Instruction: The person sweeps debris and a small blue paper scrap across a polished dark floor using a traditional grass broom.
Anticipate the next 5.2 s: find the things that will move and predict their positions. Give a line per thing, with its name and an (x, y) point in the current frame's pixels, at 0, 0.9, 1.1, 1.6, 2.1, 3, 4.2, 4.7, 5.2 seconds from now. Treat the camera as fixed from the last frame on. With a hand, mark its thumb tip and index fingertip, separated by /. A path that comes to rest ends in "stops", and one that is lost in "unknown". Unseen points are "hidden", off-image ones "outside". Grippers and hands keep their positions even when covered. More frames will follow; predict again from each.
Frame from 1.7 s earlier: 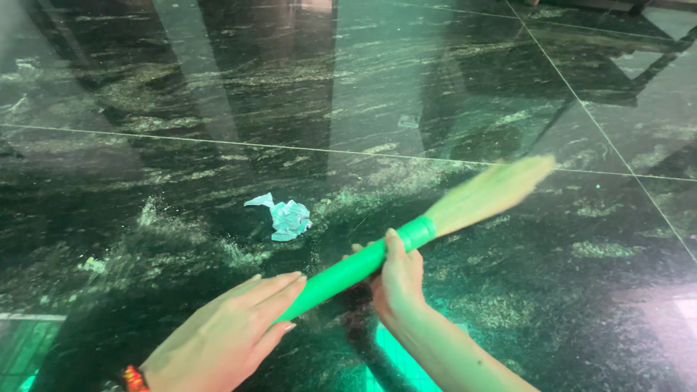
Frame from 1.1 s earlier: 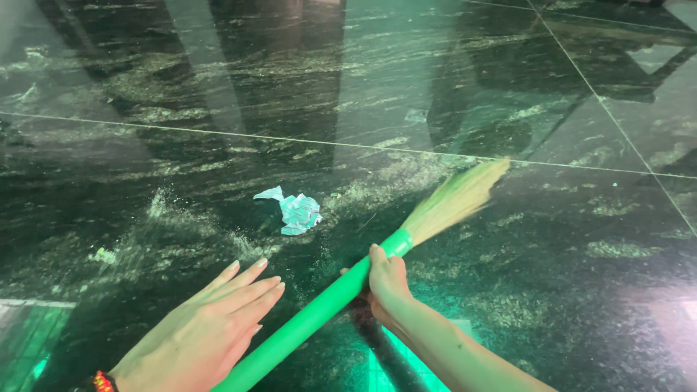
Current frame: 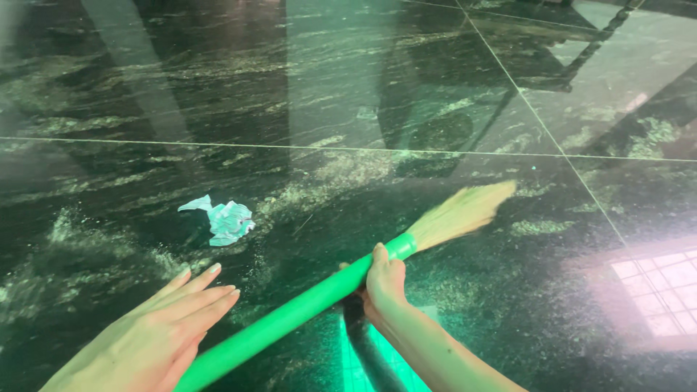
grass broom with green handle: (401, 246) (366, 194) (371, 167) (382, 172) (442, 195) (417, 220) (600, 270) (508, 258) (575, 259)
left hand: (196, 338)/(235, 294) (251, 306)/(290, 271) (251, 301)/(288, 265) (282, 252)/(314, 214) (306, 221)/(324, 180) (329, 248)/(361, 210) (397, 272)/(426, 237) (398, 270)/(428, 235) (385, 270)/(421, 235)
right hand: (380, 245)/(368, 258) (356, 207)/(354, 219) (363, 185)/(363, 195) (381, 190)/(397, 193) (437, 204)/(456, 210) (421, 236)/(440, 232) (600, 287)/(622, 288) (507, 273)/(529, 274) (566, 274)/(593, 282)

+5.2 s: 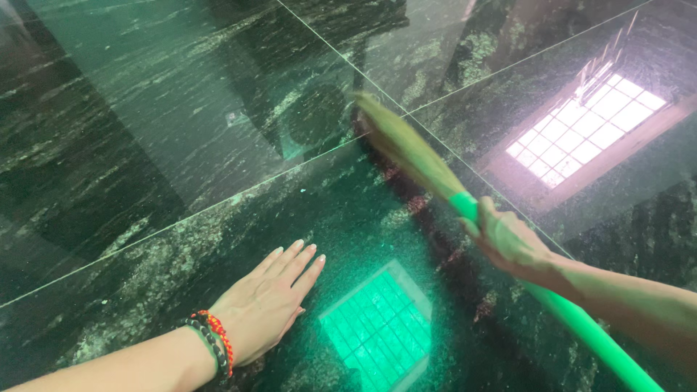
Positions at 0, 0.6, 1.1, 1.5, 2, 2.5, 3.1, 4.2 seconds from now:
grass broom with green handle: (464, 206) (445, 220) (423, 233) (433, 244) (415, 250) (416, 275) (392, 222) (371, 189)
left hand: (300, 308)/(322, 255) (301, 306)/(324, 252) (300, 306)/(323, 253) (303, 303)/(322, 249) (298, 304)/(319, 249) (299, 303)/(325, 249) (254, 253)/(297, 200) (260, 231)/(313, 184)
right hand: (461, 223)/(483, 219) (451, 236)/(469, 228) (426, 255)/(445, 246) (436, 258)/(457, 252) (415, 271)/(439, 263) (421, 291)/(439, 281) (394, 246)/(416, 233) (371, 208)/(391, 191)

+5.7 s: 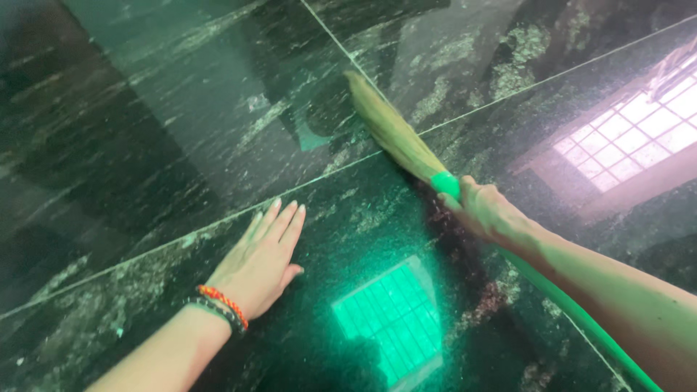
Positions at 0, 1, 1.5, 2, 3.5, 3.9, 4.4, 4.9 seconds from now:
grass broom with green handle: (444, 184) (442, 197) (432, 206) (456, 188) (413, 229) (451, 208) (557, 187) (489, 188)
left hand: (298, 265)/(304, 202) (306, 243)/(282, 207) (305, 237)/(281, 201) (305, 237)/(280, 202) (306, 240)/(281, 208) (299, 240)/(274, 208) stops
right hand: (444, 193)/(465, 190) (439, 210)/(464, 212) (429, 225)/(455, 223) (452, 209)/(478, 204) (413, 246)/(440, 237) (443, 224)/(469, 221) (550, 197)/(578, 206) (484, 198)/(511, 202)

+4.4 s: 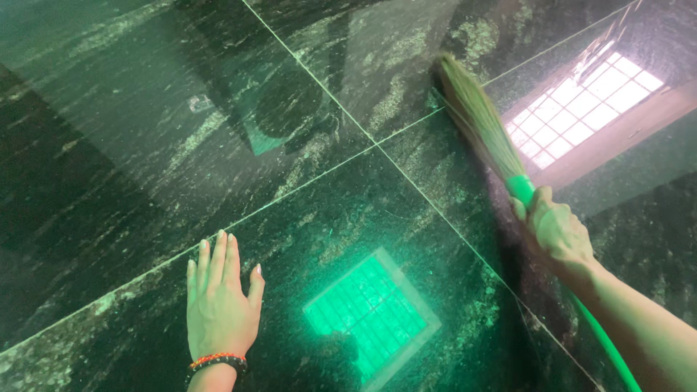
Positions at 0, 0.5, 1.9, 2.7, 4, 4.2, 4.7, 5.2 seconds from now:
grass broom with green handle: (521, 189) (455, 194) (351, 151) (365, 175) (382, 211) (357, 229) (394, 234) (354, 246)
left hand: (257, 268)/(227, 235) (257, 267)/(227, 236) (259, 264)/(229, 233) (257, 265)/(228, 233) (253, 263)/(197, 233) (253, 265)/(199, 233) (252, 266)/(202, 232) (262, 278)/(224, 238)
right hand: (515, 201)/(541, 207) (451, 206)/(478, 207) (348, 164)/(376, 156) (360, 190)/(386, 183) (382, 227)/(407, 216) (358, 247)/(381, 232) (389, 256)/(416, 248) (352, 262)/(379, 253)

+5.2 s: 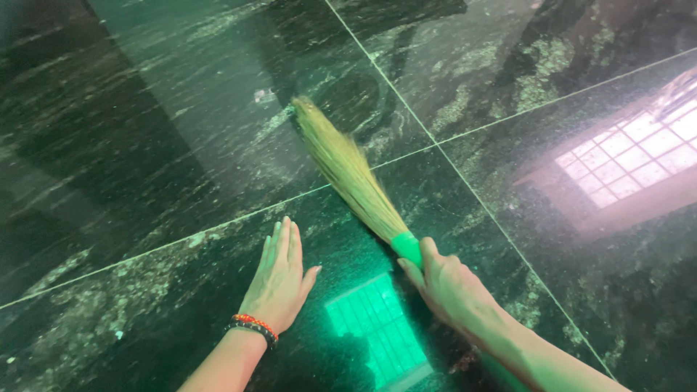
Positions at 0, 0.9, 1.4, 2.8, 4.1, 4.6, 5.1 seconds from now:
grass broom with green handle: (406, 247) (341, 252) (349, 274) (144, 171) (189, 281) (112, 299) (131, 281)
left hand: (317, 265)/(289, 223) (167, 254)/(214, 182) (56, 322)/(119, 240) (130, 198)/(122, 225) (186, 303)/(210, 245) (118, 321)/(122, 253) (126, 302)/(138, 246)
right hand: (403, 262)/(430, 258) (344, 272)/(362, 248) (362, 296)/(355, 254) (123, 181)/(141, 203) (253, 291)/(216, 255) (175, 299)/(141, 280) (170, 275)/(146, 229)

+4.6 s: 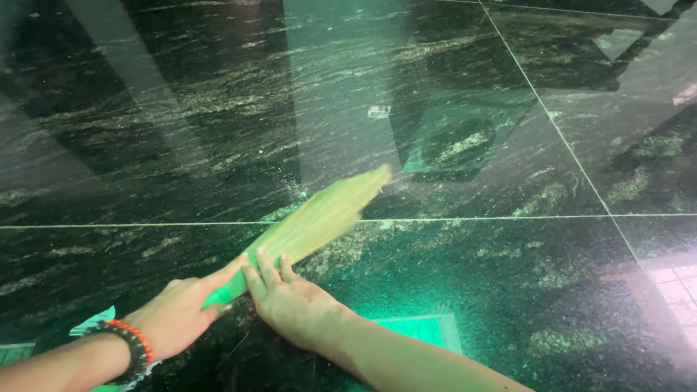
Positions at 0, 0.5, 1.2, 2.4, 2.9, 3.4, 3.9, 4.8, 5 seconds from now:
grass broom with green handle: (230, 287) (249, 276) (295, 267) (261, 267) (214, 251) (206, 237) (209, 265) (215, 235) (231, 246)
left hand: (229, 309)/(247, 248) (241, 295)/(262, 246) (302, 284)/(305, 277) (259, 287)/(247, 287) (217, 274)/(242, 225) (215, 255)/(232, 201) (212, 290)/(242, 241) (223, 259)/(246, 209) (239, 270)/(268, 220)
right hand: (276, 305)/(254, 278) (287, 283)/(281, 236) (321, 277)/(320, 256) (303, 271)/(295, 250) (311, 285)/(299, 255) (317, 287)/(302, 253) (319, 291)/(309, 262) (321, 291)/(309, 266) (323, 295)/(311, 270)

